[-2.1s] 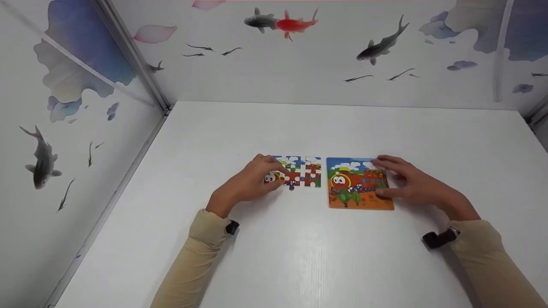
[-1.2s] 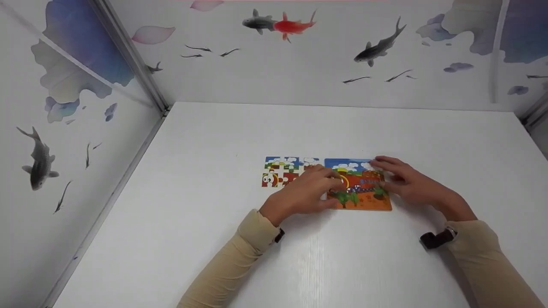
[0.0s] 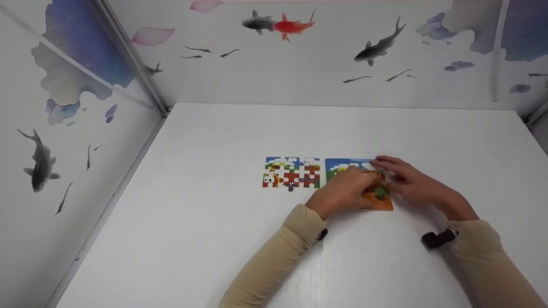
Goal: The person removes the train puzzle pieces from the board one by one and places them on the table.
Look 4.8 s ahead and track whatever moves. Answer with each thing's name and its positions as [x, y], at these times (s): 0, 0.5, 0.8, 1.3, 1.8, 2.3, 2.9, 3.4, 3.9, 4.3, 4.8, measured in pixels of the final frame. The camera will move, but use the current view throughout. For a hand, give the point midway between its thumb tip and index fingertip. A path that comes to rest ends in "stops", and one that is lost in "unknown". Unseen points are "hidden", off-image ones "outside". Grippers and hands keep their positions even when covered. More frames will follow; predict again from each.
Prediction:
orange corner puzzle piece with round cactus: [380, 198] [380, 198] [380, 198] [380, 198] [380, 197] [378, 195] [383, 193] [382, 198] [383, 195] [382, 186] [351, 181]
left hand: [380, 196] [381, 196] [380, 194] [379, 192] [378, 191] [375, 192] [383, 189] [382, 198] [381, 195] [378, 188] [357, 180]

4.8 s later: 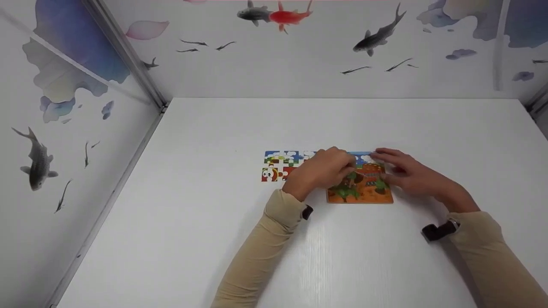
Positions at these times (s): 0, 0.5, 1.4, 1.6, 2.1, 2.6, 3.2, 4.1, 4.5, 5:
orange corner puzzle piece with round cactus: [350, 174] [351, 173] [349, 172] [350, 168] [348, 166] [351, 166] [352, 167] [354, 163] [348, 162] [347, 161]

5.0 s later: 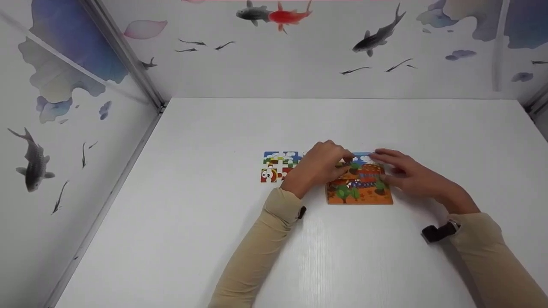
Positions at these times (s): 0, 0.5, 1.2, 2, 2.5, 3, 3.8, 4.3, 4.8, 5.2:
orange corner puzzle piece with round cactus: [347, 162] [346, 164] [331, 175] [312, 187] [311, 192] [310, 193] hidden hidden hidden hidden
left hand: [356, 165] [349, 164] [332, 173] [317, 183] [314, 188] [315, 190] [337, 192] [352, 198] [354, 195] [365, 191]

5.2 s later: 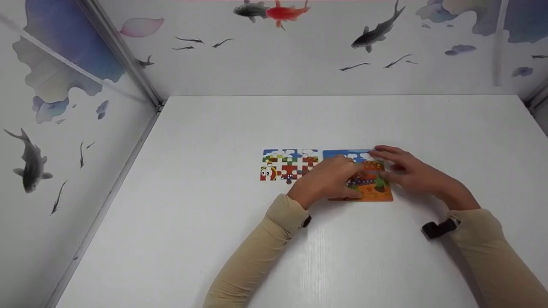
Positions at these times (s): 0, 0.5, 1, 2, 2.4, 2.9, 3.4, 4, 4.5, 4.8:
orange edge puzzle piece with cactus and wheels: [360, 189] [360, 189] [360, 189] [359, 190] [360, 189] [361, 186] [352, 171] [357, 169] [350, 167] [334, 168]
left hand: [365, 187] [370, 189] [369, 187] [362, 185] [369, 190] [369, 185] [364, 179] [370, 178] [363, 175] [352, 172]

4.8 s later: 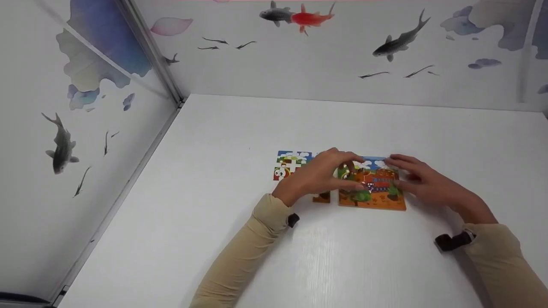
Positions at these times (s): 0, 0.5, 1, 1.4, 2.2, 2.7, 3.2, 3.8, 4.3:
orange edge puzzle piece with cactus and wheels: [348, 173] [330, 179] [324, 178] [314, 177] [301, 181] [299, 189] stops
left hand: [366, 178] [340, 181] [331, 179] [325, 179] [309, 184] [308, 191] [309, 196] [311, 194] [334, 196]

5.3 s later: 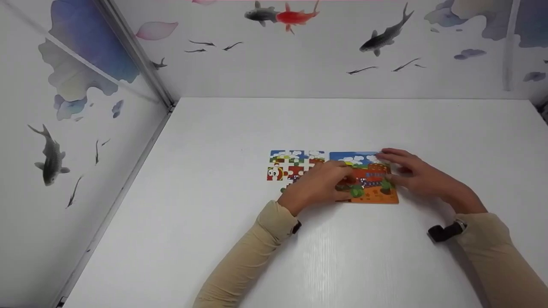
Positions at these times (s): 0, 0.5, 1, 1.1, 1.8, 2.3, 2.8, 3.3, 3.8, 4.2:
orange corner puzzle piece with green cactus tab: [348, 192] [351, 194] [352, 196] [352, 196] [352, 195] [331, 178] [299, 174] [285, 180] [276, 187] [274, 191]
left hand: [356, 189] [358, 193] [359, 190] [359, 190] [359, 191] [334, 178] [307, 173] [289, 179] [278, 186] [275, 190]

